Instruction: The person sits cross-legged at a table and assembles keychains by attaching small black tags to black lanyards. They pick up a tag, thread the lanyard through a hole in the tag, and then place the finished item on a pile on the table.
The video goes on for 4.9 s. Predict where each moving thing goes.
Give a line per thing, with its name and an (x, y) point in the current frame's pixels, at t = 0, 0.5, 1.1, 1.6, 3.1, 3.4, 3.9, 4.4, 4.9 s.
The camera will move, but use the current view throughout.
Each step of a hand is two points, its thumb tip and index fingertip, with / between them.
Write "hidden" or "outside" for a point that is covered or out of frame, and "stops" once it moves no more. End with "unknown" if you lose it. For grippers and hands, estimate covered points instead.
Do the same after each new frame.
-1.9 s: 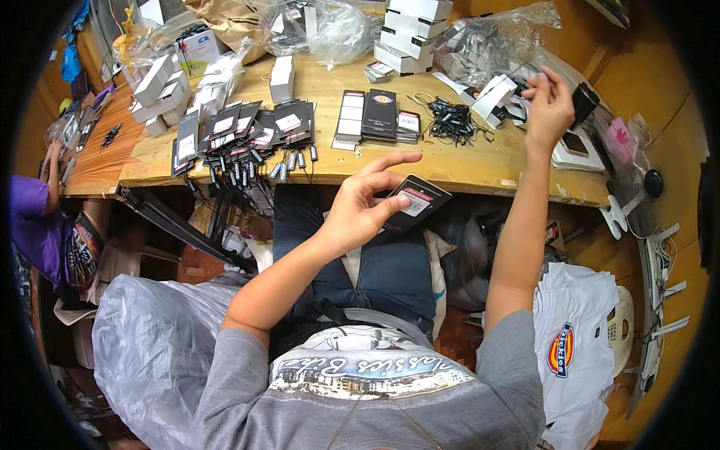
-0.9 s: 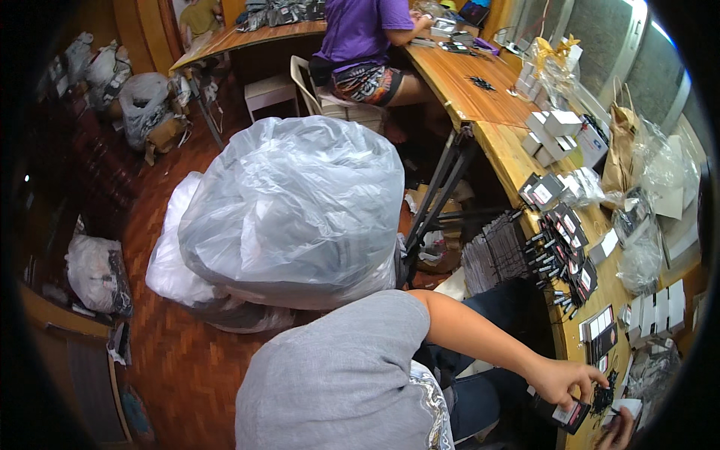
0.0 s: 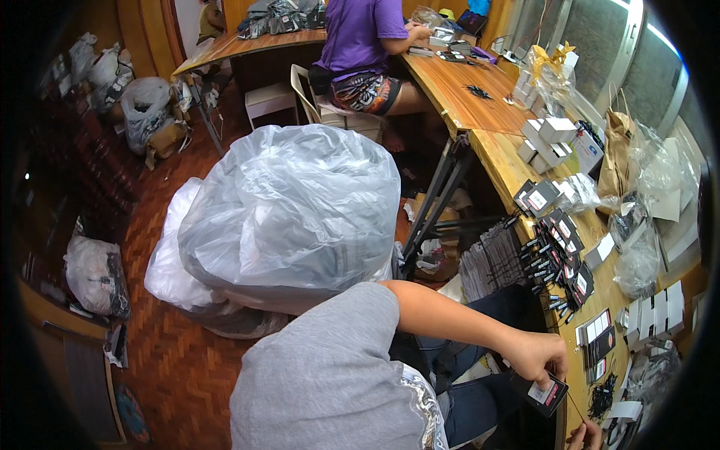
bunch of black hang tags: (543, 393) (524, 398) (514, 385) (512, 392) (539, 366) (540, 374) (534, 373) (543, 383) (541, 378)
black lanyard cord: (575, 406) (549, 393) (541, 408) (546, 410) hidden hidden hidden hidden hidden
left hand: (539, 393)/(551, 389) (524, 397)/(538, 394) (516, 389)/(530, 386) (512, 391)/(525, 388) (537, 373)/(550, 358) (533, 377)/(549, 371) (528, 366)/(542, 362) (524, 376)/(546, 376) (543, 368)/(551, 366)
right hand: (584, 427)/(587, 421) (545, 402)/(558, 383) (543, 420)/(547, 413) (572, 440)/(572, 436) (544, 386)/(547, 387) (542, 388)/(543, 390) (543, 391)/(545, 395) (539, 393)/(541, 395) (537, 392)/(542, 395)

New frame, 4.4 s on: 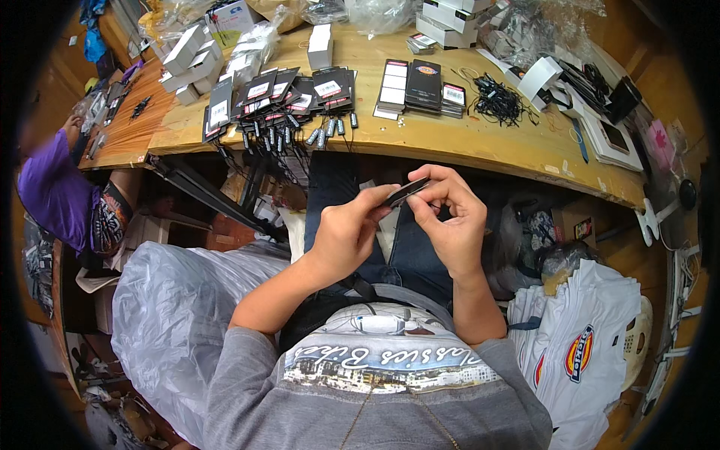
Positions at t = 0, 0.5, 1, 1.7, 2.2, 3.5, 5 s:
bunch of black hang tags: (403, 193) (390, 198) (409, 203) (382, 230) (369, 237) (364, 240) (290, 98)
black lanyard cord: hidden hidden hidden (406, 215) (358, 193) (414, 204) (299, 91)
left hand: (381, 214)/(393, 188) (377, 193)/(379, 181) (386, 210)/(393, 202) (393, 210)/(393, 204) (316, 147)/(322, 144) (403, 206)/(395, 184) (308, 92)/(309, 83)
right hand: (414, 203)/(419, 201) (408, 208)/(415, 204) (410, 214)/(418, 211) (398, 226)/(406, 198) (395, 213)/(392, 198) (425, 197)/(424, 193) (391, 158)/(385, 143)

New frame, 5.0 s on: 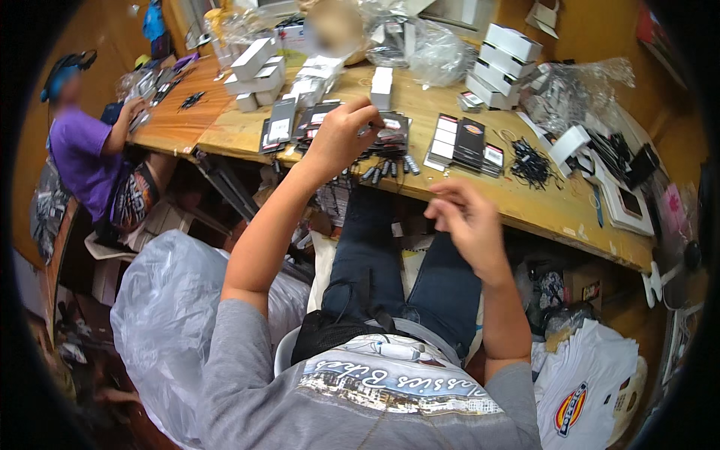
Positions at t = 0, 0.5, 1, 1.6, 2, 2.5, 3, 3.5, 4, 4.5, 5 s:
bunch of black hang tags: (358, 135) (391, 133) stops
black logo hang tag with backing tag: (469, 142) (469, 142) (473, 137) (466, 147) (459, 164) (457, 206) (467, 243) (467, 243) (495, 211) (437, 250) (435, 237)
small barcode tag: (493, 156) (493, 156) (493, 156) (493, 156) (494, 153) (457, 193) (465, 231) (464, 234) (493, 214) (444, 247) (438, 228)
black lanyard cord: hidden hidden hidden hidden hidden hidden hidden (539, 108) (496, 180) (488, 225) (455, 260)
left hand: (373, 133)/(377, 125) (434, 133)/(433, 106) (445, 129)/(445, 99) (458, 120)/(458, 120) (452, 142)/(452, 136) (449, 183)/(449, 176) (456, 217)/(458, 212) (457, 223)/(463, 216) (481, 205)/(488, 193) (436, 238)/(441, 235) (428, 221)/(427, 212)
right hand: (440, 206)/(437, 193) (488, 139)/(495, 126) (473, 130)/(483, 109) (497, 150)/(501, 139) (500, 146)/(504, 143) (560, 155)/(559, 154) (542, 141)/(543, 140) (541, 108)/(541, 106) (516, 181)/(513, 175) (537, 228)/(538, 225) (489, 236)/(491, 226)

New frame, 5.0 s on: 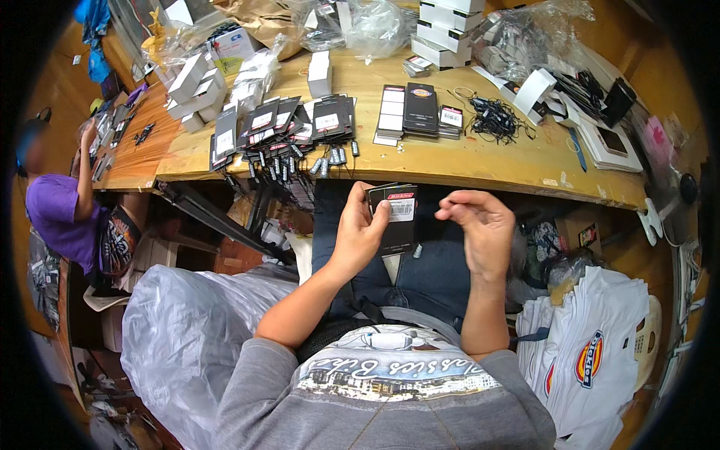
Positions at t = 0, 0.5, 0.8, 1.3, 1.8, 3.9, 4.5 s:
left hand: (387, 201)/(384, 193) (395, 214)/(380, 204) (398, 218)/(384, 208) (396, 227)/(387, 220) (402, 229)/(389, 226) (381, 215)/(392, 207) (392, 229)/(395, 221)
right hand: (456, 206)/(455, 194) (426, 213)/(433, 210) (420, 215)/(431, 211) (412, 219)/(427, 218) (418, 216)/(431, 219) (412, 219)/(421, 216) (410, 232)/(422, 230)

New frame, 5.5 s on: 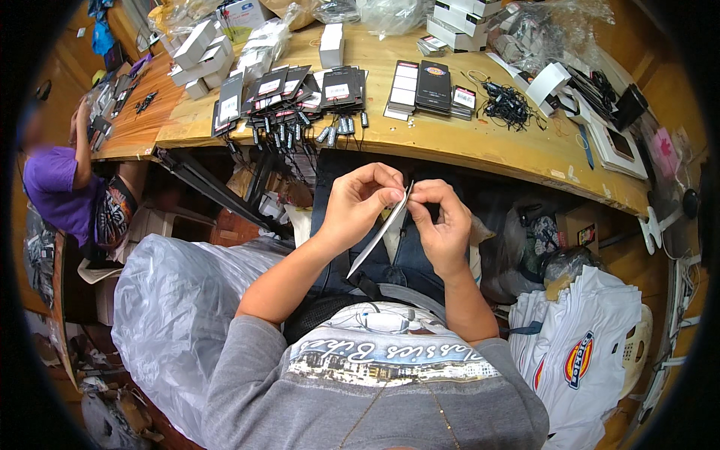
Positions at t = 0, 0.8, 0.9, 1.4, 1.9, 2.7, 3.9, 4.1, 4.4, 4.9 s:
black logo hang tag with backing tag: (382, 228) (399, 218) (406, 211) (385, 231) (398, 246) (340, 88) stops
black logo hang tag with backing tag: (434, 85) (434, 85) (434, 85) (434, 85) (434, 85) (434, 85) (435, 75) (424, 87) (416, 85) (425, 126)
small barcode tag: (465, 98) (465, 98) (465, 98) (465, 98) (465, 98) (465, 98) (465, 98) (465, 98) (463, 94) (435, 112)
left hand: (400, 192)/(394, 192) (403, 196)/(411, 188) (409, 199)/(414, 186) (415, 205)/(413, 180) (411, 231)/(421, 196) (327, 93)/(341, 79) (419, 46)/(413, 41) (422, 61)/(415, 56) (417, 71)/(412, 67) (422, 100)/(414, 100)
right hand: (407, 205)/(416, 198) (438, 201)/(436, 199) (438, 198)/(437, 193) (434, 199)/(434, 195) (438, 199)/(438, 194) (450, 91)/(455, 83) (448, 59)/(448, 41) (463, 81)/(469, 72) (466, 95)/(473, 85) (466, 85)/(470, 81)

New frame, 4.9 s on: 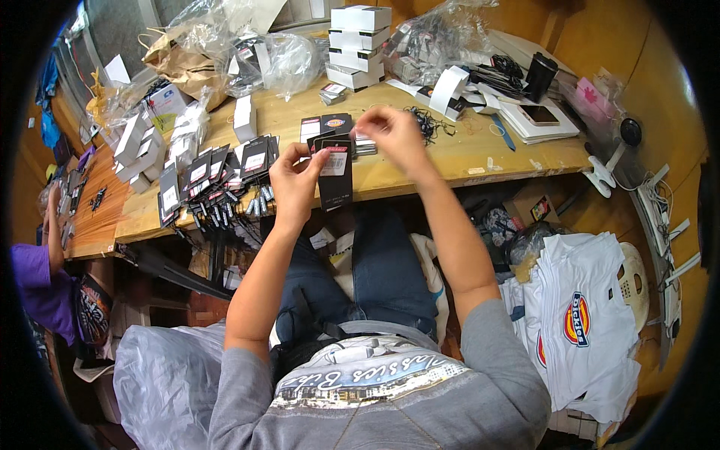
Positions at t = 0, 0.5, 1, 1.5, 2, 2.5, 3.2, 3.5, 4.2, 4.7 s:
black logo hang tag with backing tag: (334, 174) (340, 187) (348, 188) (368, 187) (320, 224) (376, 260) (349, 234) (336, 234) (344, 242) (339, 245)
small barcode tag: (334, 161) (340, 176) (351, 178) (377, 182) (318, 219) (373, 258) (356, 228) (354, 231) (353, 239) (353, 245)
black lanyard cord: hidden (418, 107) (431, 54) (410, 91) (347, 197) (423, 215) hidden hidden hidden hidden
left hand: (326, 152)/(320, 154) (331, 167)/(325, 165) (337, 170)/(334, 165) (361, 174)/(358, 169) (294, 204)/(292, 197) (358, 249)/(350, 245) (347, 223)/(330, 223) (350, 231)/(326, 228) (349, 243)/(329, 235) (342, 239)/(320, 234)
right hand: (364, 123)/(367, 118) (421, 108)/(421, 103) (439, 55)/(441, 54) (429, 87)/(425, 82) (412, 217)/(405, 216) (479, 177)/(471, 179) (374, 232)/(377, 225) (366, 235)/(371, 231) (368, 235)/(370, 235) (363, 241)/(372, 237)

